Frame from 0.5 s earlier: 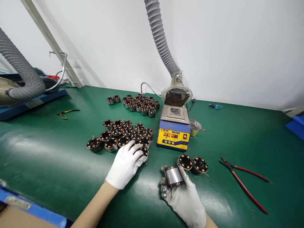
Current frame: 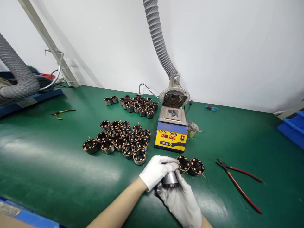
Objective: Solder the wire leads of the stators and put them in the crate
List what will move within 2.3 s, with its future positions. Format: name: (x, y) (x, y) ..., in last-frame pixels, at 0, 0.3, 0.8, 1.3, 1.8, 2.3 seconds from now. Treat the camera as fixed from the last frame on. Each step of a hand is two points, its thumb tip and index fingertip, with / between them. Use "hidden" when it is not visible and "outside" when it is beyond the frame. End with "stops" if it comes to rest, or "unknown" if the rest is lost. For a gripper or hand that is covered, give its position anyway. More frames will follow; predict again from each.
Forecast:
copper-wound stator: (170, 178) (179, 176) (176, 180) (177, 180) (180, 181) (178, 182)
left hand: (178, 167)/(179, 163) (162, 148)/(163, 146) (170, 160)/(170, 161) (162, 150)/(162, 147) (171, 160)/(170, 153) (172, 164)/(172, 159)
right hand: (176, 170)/(166, 170) (184, 166)/(170, 166) (181, 170)/(166, 176) (168, 183)/(176, 166) (170, 180)/(183, 172) (170, 181)/(182, 172)

